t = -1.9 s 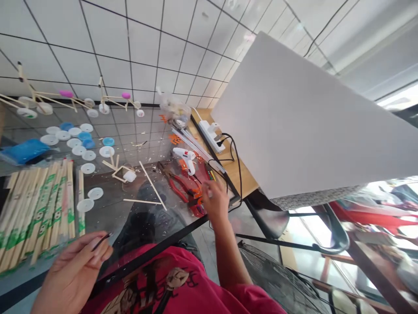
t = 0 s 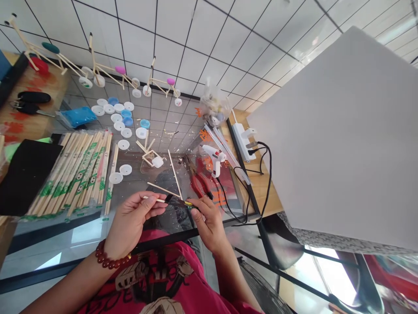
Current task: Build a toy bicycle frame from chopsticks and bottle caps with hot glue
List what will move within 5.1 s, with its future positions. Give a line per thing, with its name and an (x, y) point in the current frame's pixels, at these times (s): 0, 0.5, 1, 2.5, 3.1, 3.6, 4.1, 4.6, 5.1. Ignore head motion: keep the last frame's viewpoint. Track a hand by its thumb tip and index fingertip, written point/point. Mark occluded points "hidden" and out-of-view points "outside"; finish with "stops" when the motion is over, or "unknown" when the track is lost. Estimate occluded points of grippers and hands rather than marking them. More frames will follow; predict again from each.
short chopstick piece with black tip: (155, 200) (159, 202) (159, 204) (158, 203) (158, 203) (146, 198) (140, 198) (148, 206) (145, 203)
yellow and green utility knife: (187, 203) (184, 207) (185, 210) (182, 209) (182, 209) (176, 208) (171, 208) (164, 209) (154, 210)
small black foam scrap: (168, 199) (172, 201) (173, 206) (171, 203) (170, 203) (157, 202) hidden hidden hidden
left hand: (158, 196)/(158, 198) (163, 198)/(162, 201) (162, 199)/(161, 202) (161, 199)/(160, 201) (160, 199)/(161, 201) (149, 197)/(146, 195) (143, 200)/(138, 194) (146, 211)/(146, 209) (147, 207)/(142, 200)
right hand: (193, 209)/(186, 202) (189, 208)/(183, 211) (187, 213)/(183, 216) (184, 211)/(182, 216) (183, 211)/(181, 216) (179, 213)/(179, 206) (139, 217)/(144, 203) (154, 207)/(154, 201) (162, 203)/(155, 198)

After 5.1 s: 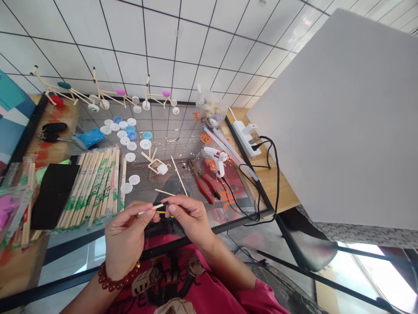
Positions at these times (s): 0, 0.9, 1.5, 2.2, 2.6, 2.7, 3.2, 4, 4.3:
short chopstick piece with black tip: (152, 208) (153, 206) (150, 206) (150, 203) (155, 204) (156, 204) (156, 203) (150, 192) (149, 192)
left hand: (154, 211)/(149, 206) (165, 208)/(159, 203) (163, 208)/(156, 205) (159, 205)/(154, 199) (162, 205)/(159, 197) (163, 205)/(160, 197) (161, 204)/(158, 196) (151, 192)/(152, 188) (148, 192)/(149, 189)
right hand: (168, 207)/(161, 203) (167, 208)/(161, 206) (167, 211)/(158, 207) (166, 209)/(161, 211) (165, 209)/(163, 213) (166, 209)/(164, 214) (170, 204)/(165, 211) (210, 169)/(218, 163) (212, 162)/(215, 161)

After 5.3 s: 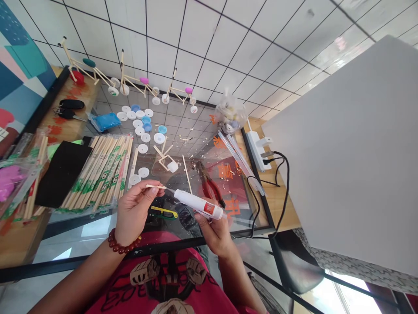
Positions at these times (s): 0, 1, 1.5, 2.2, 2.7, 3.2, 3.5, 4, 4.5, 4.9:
white hot glue gun: (199, 205) (203, 206) (201, 202) (232, 186) (237, 165) stops
plain short chopstick piece: (181, 195) (181, 195) (181, 195) (181, 195) (181, 195) (181, 195) (181, 195) (175, 191) (178, 186) (176, 188)
left hand: (157, 189)/(157, 183) (156, 187)/(156, 183) (159, 187)/(157, 183) (156, 187)/(153, 183) (158, 189)/(154, 185) (162, 192)/(158, 188) (154, 187)/(149, 183) (149, 184)/(149, 182) (155, 186)/(155, 184) (154, 185)/(153, 183)
right hand: (198, 215)/(195, 207) (200, 216)/(196, 209) (198, 213)/(191, 207) (226, 195)/(222, 189) (229, 169)/(233, 165) (236, 184)/(243, 175) (217, 190)/(215, 191) (180, 192)/(179, 194) (188, 191)/(178, 188) (189, 192)/(177, 190)

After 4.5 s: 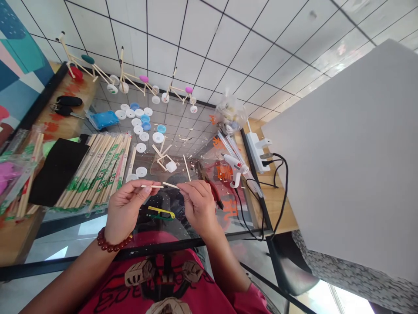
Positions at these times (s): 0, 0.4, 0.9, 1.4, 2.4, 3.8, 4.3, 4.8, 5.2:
short chopstick piece with black tip: (153, 187) (151, 185) (151, 186) (152, 186) (152, 186) (152, 186) (153, 189) (152, 189) (164, 191)
plain short chopstick piece: (175, 187) (173, 188) (172, 190) (174, 190) (175, 190) (175, 192) (173, 192) (173, 196) (189, 186)
left hand: (151, 186)/(152, 184) (151, 184)/(150, 183) (150, 185)/(150, 183) (151, 186)/(151, 183) (151, 186)/(151, 184) (152, 186)/(150, 183) (153, 188)/(152, 185) (152, 187)/(151, 184) (165, 192)/(161, 188)
right hand: (185, 191)/(175, 188) (186, 192)/(174, 190) (187, 194)/(175, 192) (189, 195)/(176, 190) (191, 196)/(177, 191) (188, 195)/(178, 193) (189, 196)/(176, 192) (189, 199)/(176, 196) (172, 192)/(172, 187)

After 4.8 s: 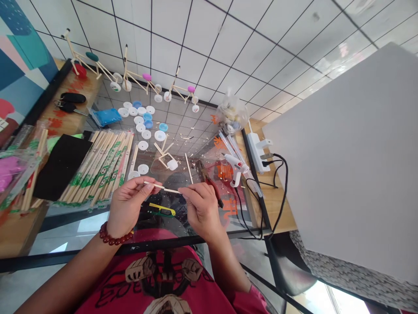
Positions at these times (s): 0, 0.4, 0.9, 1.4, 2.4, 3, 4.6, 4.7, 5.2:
short chopstick piece with black tip: (154, 185) (167, 187) (175, 189) (172, 192) (169, 192) (168, 189) (167, 193) stops
plain short chopstick piece: (176, 192) (191, 183) (191, 184) (186, 187) (187, 187) (186, 187) (217, 187) (190, 184) (225, 217)
left hand: (155, 184)/(153, 181) (168, 188)/(163, 185) (162, 180)/(162, 177) (169, 185)/(169, 185) (164, 184)/(166, 188) (165, 185)/(167, 186) (170, 188)/(168, 189) (171, 190)/(169, 190) (173, 193)/(167, 189)
right hand: (191, 197)/(178, 193) (174, 189)/(174, 185) (176, 186)/(169, 186) (172, 189)/(169, 194) (168, 191)/(169, 196) (167, 190)/(168, 195) (196, 181)/(189, 183) (179, 183)/(176, 178) (233, 194)/(220, 204)

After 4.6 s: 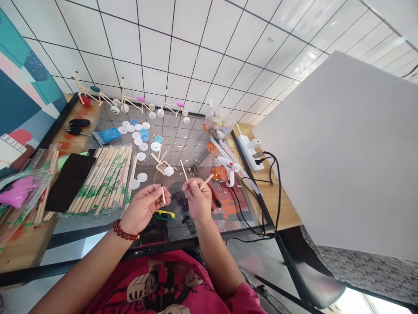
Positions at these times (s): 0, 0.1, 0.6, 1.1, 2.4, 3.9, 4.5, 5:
short chopstick piece with black tip: (163, 194) (163, 196) (162, 195) (153, 186) (157, 194) (151, 185) stops
white hot glue gun: (229, 167) (229, 167) (229, 167) (229, 167) (228, 162) (187, 188) stops
plain short chopstick piece: (206, 182) (183, 184) (218, 214) (262, 250) (178, 217) stops
left hand: (165, 189)/(165, 192) (166, 191)/(165, 192) (169, 194)/(164, 192) (159, 189)/(155, 182) (159, 195)/(159, 189) (155, 184)/(152, 183) (155, 185)/(151, 185) (155, 185)/(149, 186)
right hand: (188, 181)/(183, 184) (174, 185)/(172, 181) (221, 187)/(213, 200) (257, 241)/(251, 233) (221, 170)/(224, 161) (189, 202)/(186, 190) (190, 200)/(187, 189) (188, 202)/(184, 191)

